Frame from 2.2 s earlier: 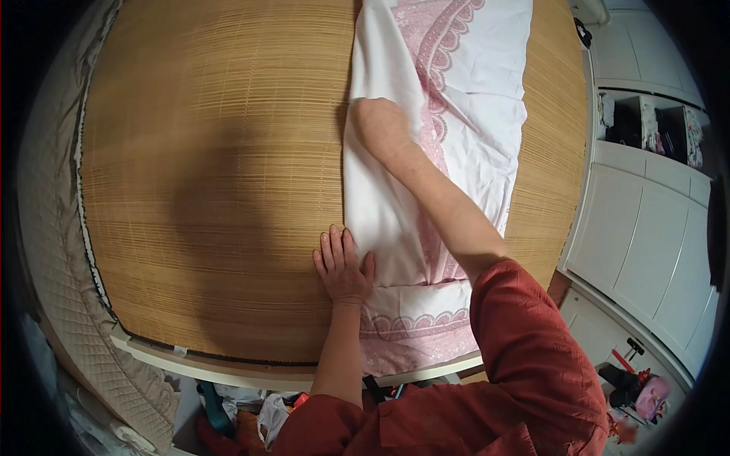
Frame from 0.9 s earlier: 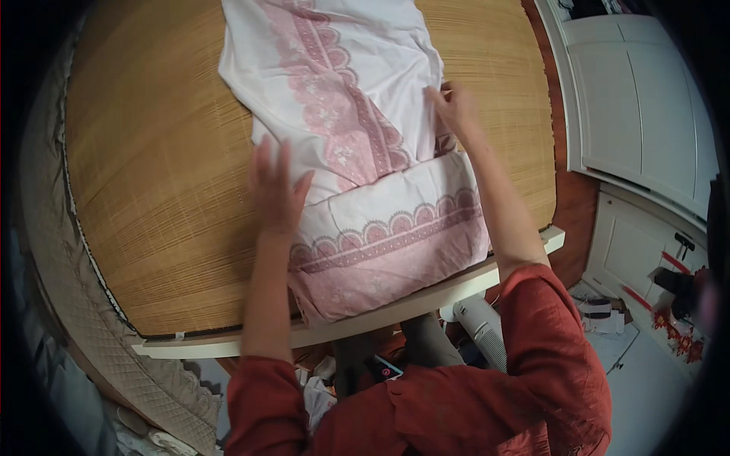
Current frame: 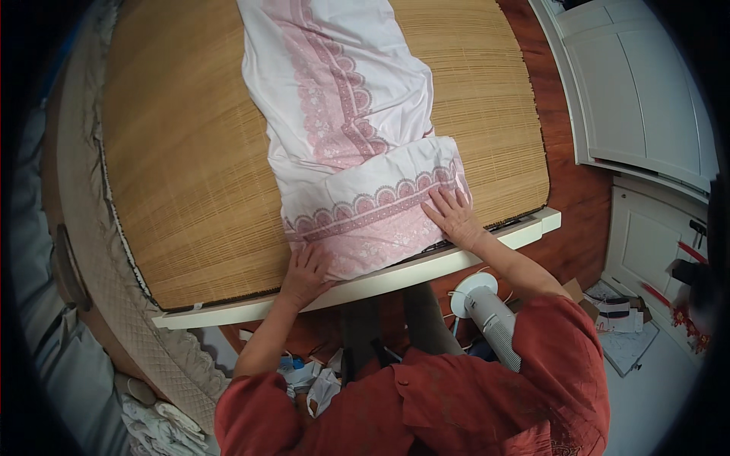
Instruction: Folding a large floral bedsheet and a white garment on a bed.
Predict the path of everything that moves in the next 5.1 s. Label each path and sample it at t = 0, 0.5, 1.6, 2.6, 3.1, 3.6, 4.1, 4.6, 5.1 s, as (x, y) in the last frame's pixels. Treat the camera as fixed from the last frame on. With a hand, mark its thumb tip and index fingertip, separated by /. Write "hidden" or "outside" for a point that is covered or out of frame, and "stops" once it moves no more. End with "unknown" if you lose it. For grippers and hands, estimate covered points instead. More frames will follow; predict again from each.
pink and white floral bedsheet: (354, 137) (347, 107) (350, 127) (335, 142) (339, 123) (346, 139) (344, 134) (344, 150) (343, 129)
left hand: (334, 287)/(331, 255) (307, 271)/(311, 265) (317, 262)/(305, 233) (258, 286)/(268, 281) (223, 167)/(213, 162) (306, 185)/(282, 158) (285, 228)/(291, 206) (266, 294)/(276, 277) (241, 193)/(224, 168)
right hand: (444, 221)/(428, 205) (449, 226)/(443, 221) (439, 231)/(428, 204) (483, 242)/(455, 232) (451, 97)/(445, 62) (363, 151)/(356, 124) (434, 206)/(407, 180) (463, 245)/(439, 236) (472, 115)/(474, 92)

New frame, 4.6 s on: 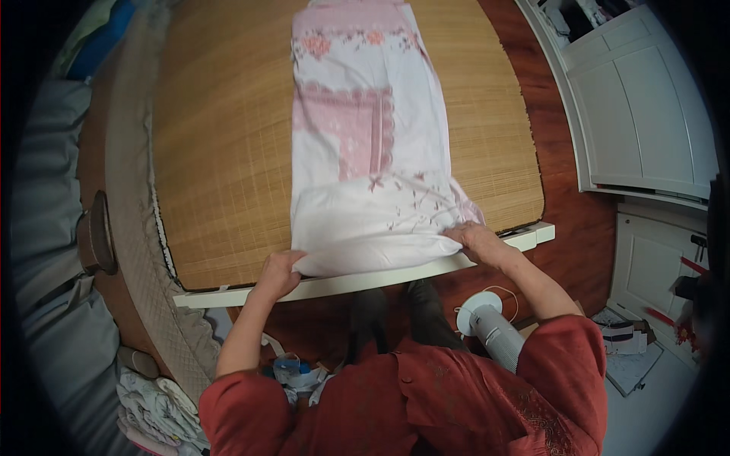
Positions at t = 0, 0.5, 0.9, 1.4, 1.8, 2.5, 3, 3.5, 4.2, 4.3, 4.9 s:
pink and white floral bedsheet: (373, 160) (373, 143) (372, 150) (372, 155) (380, 156) (379, 157) (373, 168) (364, 148) (345, 146) (337, 135) (338, 238)
left hand: (296, 270)/(307, 256) (285, 186)/(273, 165) (319, 227)/(327, 207) (312, 199)/(299, 195) (245, 229)/(248, 240) (318, 240)/(328, 228) (278, 163)/(276, 148) (309, 200)/(305, 205) (317, 158)/(326, 153) (306, 147)/(314, 139) (313, 318)/(322, 294)
right hand: (464, 243)/(444, 234) (470, 137)/(472, 119) (427, 214)/(412, 194) (443, 180)/(451, 173) (458, 158)/(463, 163) (461, 229)/(439, 209) (461, 146)/(454, 124) (434, 165)/(447, 159) (405, 186)/(394, 185) (408, 179)/(394, 176) (398, 158)/(370, 177)

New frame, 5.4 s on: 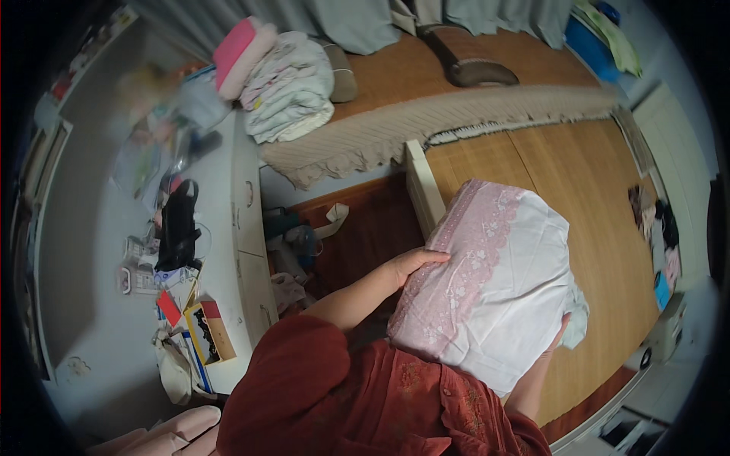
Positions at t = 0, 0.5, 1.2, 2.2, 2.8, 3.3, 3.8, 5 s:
pink and white floral bedsheet: (488, 279) (406, 225) (405, 128) (386, 64) (395, 76) stops
white garment: (576, 313) (576, 313) (576, 313) (576, 313) (576, 313) (552, 302) (536, 301) (514, 296)
left hand: (450, 259)/(459, 263) (360, 219)/(371, 223) (357, 137)/(361, 131) (370, 109)/(371, 93) (452, 226)/(471, 204) (500, 276)/(504, 261) (507, 274)/(528, 280) (521, 281)/(516, 284)
right hand: (569, 312)/(547, 294) (479, 220)/(470, 221) (469, 130)/(458, 131) (391, 124)/(396, 108) (497, 283)/(506, 285) (528, 309)/(535, 310) (507, 302)/(512, 296) (520, 329)/(522, 325)

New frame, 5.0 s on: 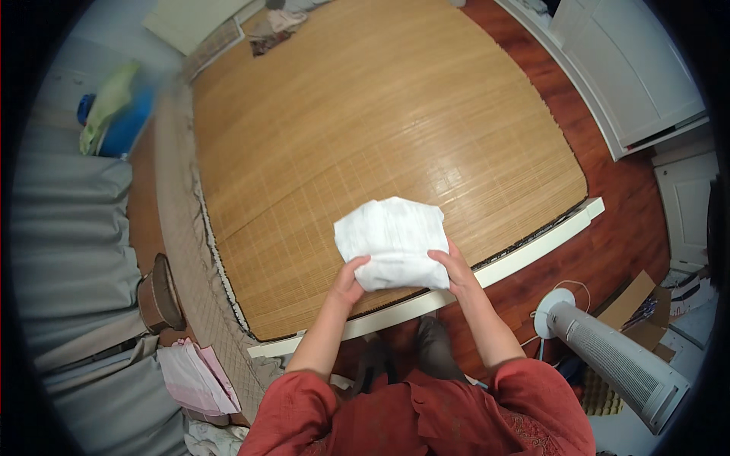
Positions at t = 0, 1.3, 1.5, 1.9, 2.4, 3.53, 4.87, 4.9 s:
white garment: (392, 243) (612, 210) (627, 177) (637, 123) (646, 97) outside outside outside
left hand: (367, 256)/(376, 249) (571, 222)/(572, 214) (590, 184)/(592, 182) (612, 134)/(609, 129) (633, 110)/(624, 107) outside outside outside
right hand: (431, 253)/(429, 234) (632, 229)/(619, 194) (650, 199)/(640, 166) (662, 146)/(646, 119) (662, 108)/(646, 92) outside outside outside

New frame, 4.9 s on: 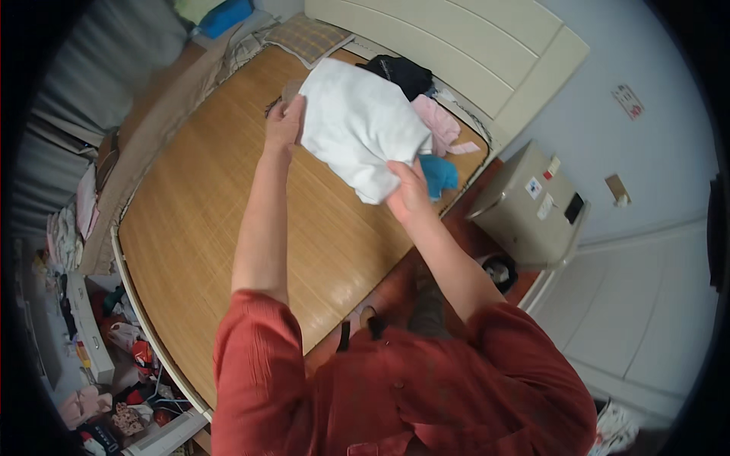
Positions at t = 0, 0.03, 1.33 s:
left hand: (307, 117)/(310, 121) (302, 106)/(300, 111) (371, 366)/(372, 356)
right hand: (391, 171)/(398, 147) (386, 154)/(395, 133) (461, 290)/(452, 287)

